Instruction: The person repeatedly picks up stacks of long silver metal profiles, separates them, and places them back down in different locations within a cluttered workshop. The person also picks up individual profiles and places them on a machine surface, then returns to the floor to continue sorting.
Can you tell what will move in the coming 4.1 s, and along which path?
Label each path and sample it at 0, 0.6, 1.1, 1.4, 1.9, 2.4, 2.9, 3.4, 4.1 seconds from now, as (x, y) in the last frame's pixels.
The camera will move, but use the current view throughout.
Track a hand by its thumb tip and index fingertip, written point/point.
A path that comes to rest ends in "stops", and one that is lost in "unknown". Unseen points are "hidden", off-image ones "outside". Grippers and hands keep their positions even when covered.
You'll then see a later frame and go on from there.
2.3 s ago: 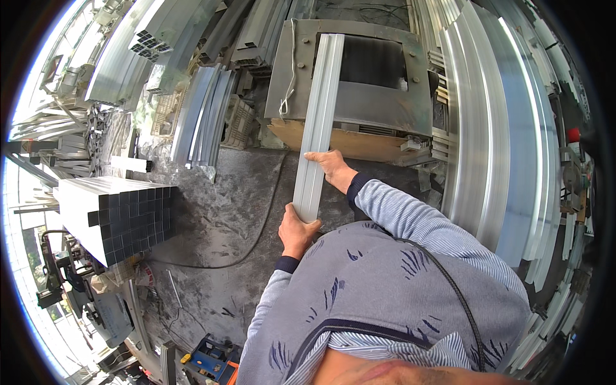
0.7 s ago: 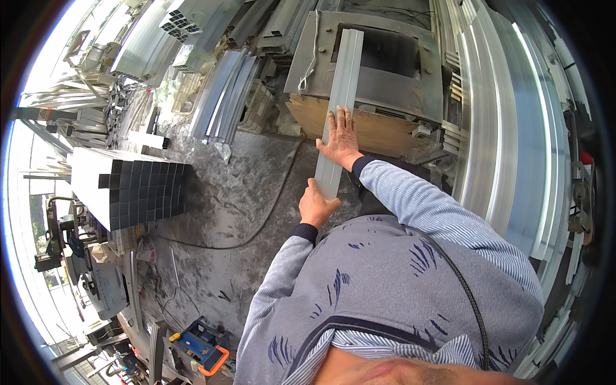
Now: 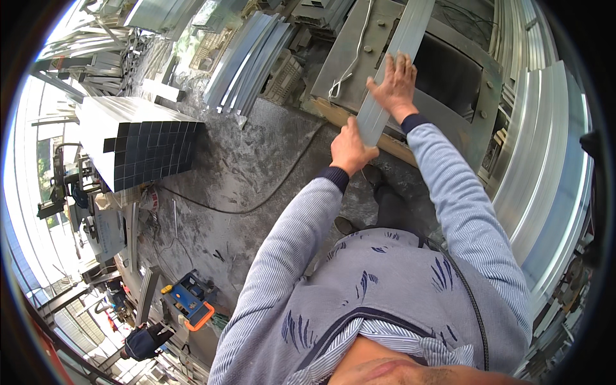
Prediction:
pair of long silver metal profiles: (396, 67) (402, 75) (369, 133) (350, 156) (374, 116) (412, 52) (378, 117) (363, 148) (420, 48)
left hand: (372, 150)/(353, 128) (375, 161)/(356, 135) (337, 224)/(321, 202) (326, 240)/(309, 221) (343, 196)/(360, 189) (398, 125)/(372, 102) (349, 208)/(332, 190) (334, 236)/(319, 219) (403, 118)/(381, 94)
right hand: (372, 79)/(389, 55) (377, 88)/(395, 65) (338, 160)/(357, 132) (323, 181)/(340, 152) (362, 125)/(393, 93) (390, 56)/(409, 35) (349, 142)/(368, 115) (330, 185)/(349, 156) (400, 51)/(414, 31)

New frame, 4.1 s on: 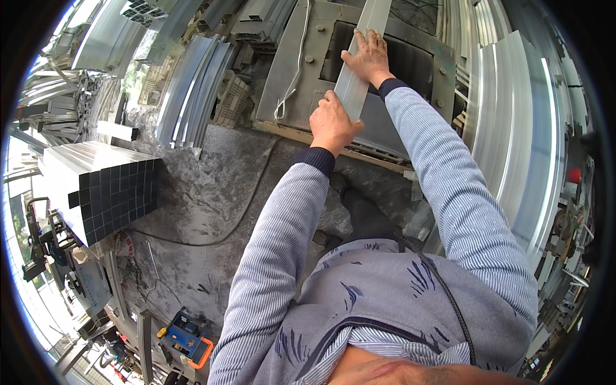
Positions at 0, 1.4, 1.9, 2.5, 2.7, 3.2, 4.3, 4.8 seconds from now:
pair of long silver metal profiles: (365, 48) (309, 201) (312, 207) (315, 204) (309, 203) (311, 206) (350, 63) (335, 115)
left hand: (356, 126)/(329, 104) (300, 278)/(281, 265) (284, 271)/(284, 258) (293, 270)/(297, 262) (293, 270)/(296, 262) (311, 278)/(306, 265) (347, 121)/(339, 118) (323, 206)/(317, 194)
right hand: (343, 54)/(357, 30) (306, 213)/(322, 186) (307, 213)/(307, 206) (311, 217)/(318, 204) (305, 219)/(318, 195) (309, 224)/(328, 193) (335, 55)/(354, 34) (313, 138)/(332, 110)

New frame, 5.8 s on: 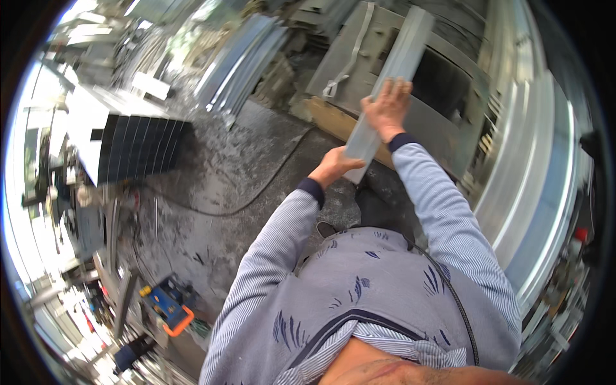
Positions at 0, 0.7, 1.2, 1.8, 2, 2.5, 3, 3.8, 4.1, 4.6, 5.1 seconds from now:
pair of long silver metal profiles: (387, 94) (389, 102) (357, 149) (381, 111) (400, 95) (412, 62) (388, 112) (381, 87) (408, 54) (387, 99) (349, 146)
left hand: (362, 164)/(359, 156) (365, 174)/(358, 164) (334, 217)/(327, 202) (366, 177)/(372, 177) (389, 161)/(377, 154) (394, 123)/(379, 97) (350, 200)/(336, 180) (346, 178)/(331, 158) (386, 115)/(368, 92) (349, 188)/(335, 168) (313, 233)/(299, 215)
right hand: (371, 98)/(391, 79) (376, 103)/(397, 84) (335, 152)/(361, 131) (383, 95)/(408, 80) (407, 76)/(433, 61) (398, 56)/(415, 42) (360, 129)/(378, 104) (349, 111)/(369, 86) (388, 51)/(405, 34) (354, 123)/(372, 98) (323, 186)/(330, 157)

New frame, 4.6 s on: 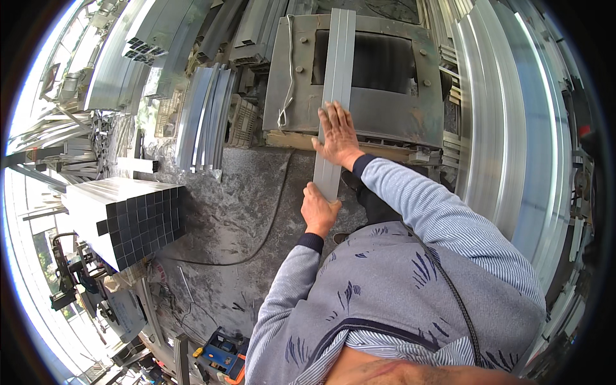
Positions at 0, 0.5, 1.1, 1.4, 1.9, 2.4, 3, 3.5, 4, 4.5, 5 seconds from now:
pair of long silver metal profiles: (336, 103) (320, 162) (305, 203) (248, 178) (325, 113) (341, 72) (333, 115) (332, 151) (332, 101) (339, 97) (324, 163)
left hand: (336, 200)/(316, 187) (321, 252)/(302, 241) (275, 291)/(256, 273) (215, 263)/(196, 264) (318, 219)/(303, 208) (339, 154)/(335, 150) (331, 211)/(327, 201) (324, 245)/(323, 237) (330, 195)/(327, 188) (336, 187)/(331, 180) (322, 253)/(318, 243)
right hand: (315, 139)/(322, 109) (312, 208)/(306, 179) (314, 203)/(297, 200) (271, 191)/(270, 164) (311, 128)/(335, 124) (323, 72)/(341, 48) (316, 126)/(329, 99) (313, 170)/(326, 143) (317, 111)/(328, 86) (324, 102)/(340, 77) (309, 180)/(326, 151)

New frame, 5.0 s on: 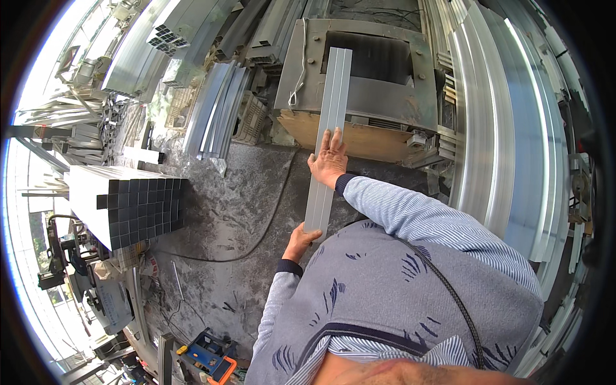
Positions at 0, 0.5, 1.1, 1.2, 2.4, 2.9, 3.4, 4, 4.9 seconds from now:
pair of long silver metal profiles: (328, 141) (326, 120) (339, 64) (339, 68) (331, 78) (343, 91) (328, 155) (320, 180) (312, 181)
left hand: (321, 232)/(317, 224) (316, 209)/(324, 205) (341, 131)/(319, 121) (340, 137)/(319, 127) (332, 153)/(312, 142) (341, 176)/(322, 164) (327, 240)/(308, 230) (310, 247)/(295, 239) (299, 249)/(304, 244)
right hand: (313, 156)/(330, 130) (317, 123)/(335, 98) (327, 70)/(333, 47) (325, 75)/(332, 51) (315, 95)/(321, 69) (326, 115)/(333, 89) (310, 184)/(317, 155) (315, 192)/(312, 192) (312, 204)/(319, 189)

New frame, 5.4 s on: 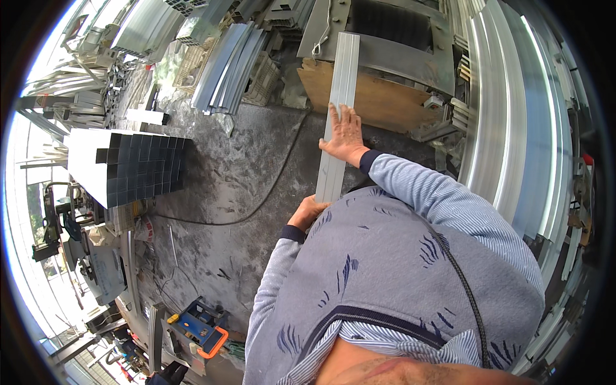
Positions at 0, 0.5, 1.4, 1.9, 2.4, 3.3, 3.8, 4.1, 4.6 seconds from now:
pair of long silver metal profiles: (339, 117) (361, 56) (360, 68) (353, 91) (366, 29) (358, 86) (349, 71) (365, 32) (365, 30)
left hand: (335, 204)/(332, 200) (355, 129)/(352, 127) (355, 143)/(349, 141) (347, 179)/(344, 174) (361, 89)/(358, 91) (343, 168)/(341, 163) (332, 151)/(341, 151) (364, 94)/(357, 95) (364, 101)/(341, 87)
right hand: (325, 141)/(335, 106) (345, 71)/(354, 46) (344, 86)/(352, 60) (337, 121)/(345, 92) (350, 40)/(359, 21) (340, 103)/(358, 80) (335, 85)/(356, 58) (360, 36)/(375, 23) (350, 44)/(356, 23)

